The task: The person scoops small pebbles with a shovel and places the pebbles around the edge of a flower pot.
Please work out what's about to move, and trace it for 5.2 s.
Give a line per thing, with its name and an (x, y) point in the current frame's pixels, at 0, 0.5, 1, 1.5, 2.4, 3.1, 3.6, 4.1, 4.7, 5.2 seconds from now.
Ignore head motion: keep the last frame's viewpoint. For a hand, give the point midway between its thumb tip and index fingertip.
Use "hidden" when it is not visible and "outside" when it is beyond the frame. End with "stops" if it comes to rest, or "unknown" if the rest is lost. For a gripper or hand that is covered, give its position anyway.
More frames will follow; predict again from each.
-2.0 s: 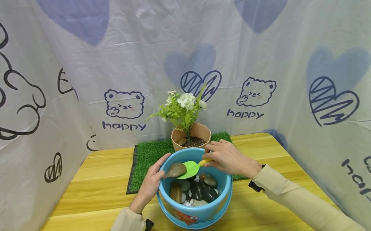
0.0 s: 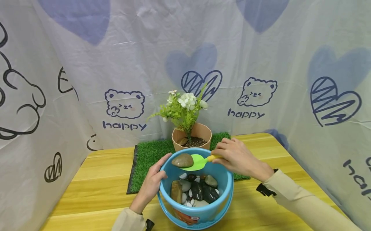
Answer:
green toy shovel with yellow handle: (199, 162) (202, 156) (205, 156) (207, 149) (209, 135) (209, 134) (204, 134) (202, 134) (201, 139) (200, 141)
smooth gray-brown oval stone: (183, 160) (186, 154) (188, 154) (192, 144) (198, 131) (199, 130) (199, 131) (198, 132) (197, 137) (196, 137)
right hand: (209, 157) (212, 153) (214, 153) (216, 147) (215, 139) (215, 136) (211, 133) (208, 130) (206, 130) (204, 131)

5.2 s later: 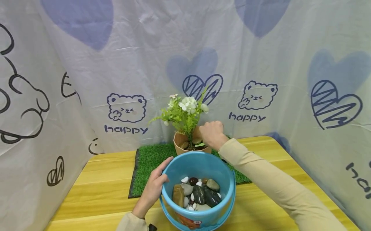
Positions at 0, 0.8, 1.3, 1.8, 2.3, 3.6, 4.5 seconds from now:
right hand: (205, 134) (210, 132) (207, 139) (208, 136) (209, 135) (213, 145) (213, 145)

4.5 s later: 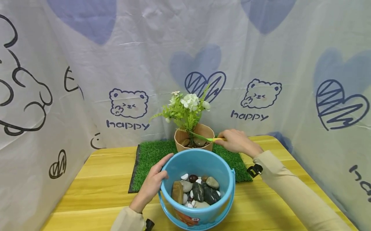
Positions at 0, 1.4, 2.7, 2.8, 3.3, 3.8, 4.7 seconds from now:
green toy shovel with yellow handle: (206, 139) (203, 154) (201, 168) (201, 173) (202, 186) (195, 187) (195, 187)
right hand: (214, 143) (211, 155) (214, 166) (215, 169) (213, 176) (207, 177) (204, 177)

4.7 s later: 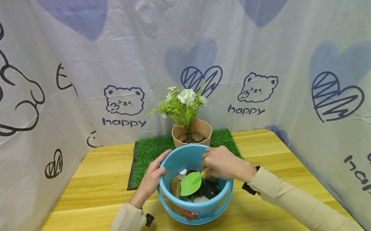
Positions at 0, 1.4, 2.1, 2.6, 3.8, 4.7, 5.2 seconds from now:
green toy shovel with yellow handle: (194, 182) (190, 172) (190, 171) (190, 168) (198, 151) (204, 132) (203, 132)
oblong tan stone: (176, 187) (173, 177) (173, 177) (172, 174) (180, 153) (188, 133) (189, 135)
right hand: (203, 172) (201, 165) (200, 164) (200, 162) (208, 146) (211, 129) (209, 129)

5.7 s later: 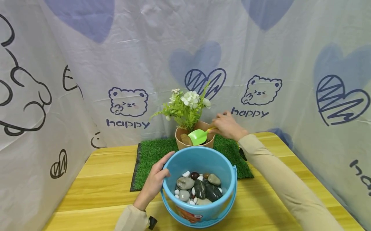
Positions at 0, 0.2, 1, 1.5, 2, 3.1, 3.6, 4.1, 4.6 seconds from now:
right hand: (206, 131) (205, 132) (208, 134) (208, 134) (211, 131) (210, 133) (210, 133) (214, 134) (213, 139)

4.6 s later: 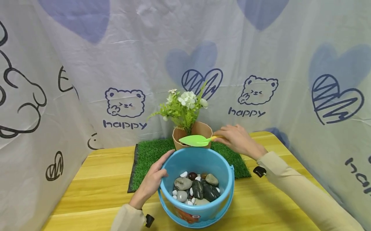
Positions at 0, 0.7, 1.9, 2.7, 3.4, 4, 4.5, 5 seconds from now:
green toy shovel with yellow handle: (199, 141) (199, 153) (199, 177) (201, 180) (198, 177) (194, 178) (192, 175) (191, 174)
light gray mottled stone: (183, 184) (183, 184) (183, 184) (183, 184) (181, 183) (181, 182) (179, 179) (178, 178)
right hand: (210, 139) (211, 149) (212, 169) (211, 167) (209, 168) (204, 169) (201, 167) (200, 165)

